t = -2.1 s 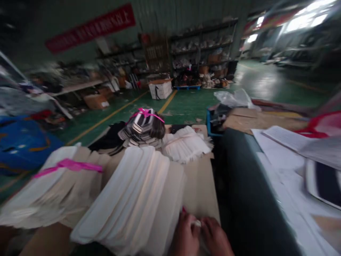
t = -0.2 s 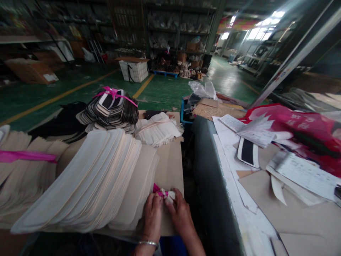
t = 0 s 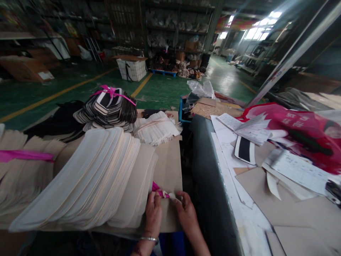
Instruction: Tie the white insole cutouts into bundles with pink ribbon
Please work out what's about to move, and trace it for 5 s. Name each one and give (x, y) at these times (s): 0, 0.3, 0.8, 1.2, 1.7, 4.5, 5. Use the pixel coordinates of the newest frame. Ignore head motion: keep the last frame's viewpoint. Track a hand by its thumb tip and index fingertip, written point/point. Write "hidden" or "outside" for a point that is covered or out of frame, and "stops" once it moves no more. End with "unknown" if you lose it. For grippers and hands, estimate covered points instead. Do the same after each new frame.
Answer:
pink and white tying ribbon: (166, 195) (168, 194) (169, 196) (170, 196) (168, 196) (152, 189) (154, 187)
left hand: (159, 190)/(162, 193) (163, 191)/(163, 193) (164, 193)/(165, 196) (166, 197)/(168, 188) (169, 187)/(165, 189) unknown
right hand: (176, 200)/(175, 195) (181, 197)/(180, 197) (185, 196)/(184, 194) (185, 195)/(182, 193) (170, 219)/(167, 234) (167, 196)/(169, 207) (161, 169)/(165, 174)

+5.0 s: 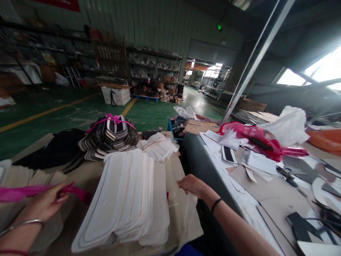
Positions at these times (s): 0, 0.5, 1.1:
pink and white tying ribbon: (173, 197) (170, 196) (165, 180)

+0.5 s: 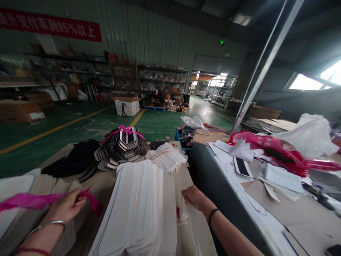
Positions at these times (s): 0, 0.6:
pink and white tying ribbon: (181, 212) (176, 193)
left hand: (86, 186)/(82, 192) (115, 190)/(106, 196)

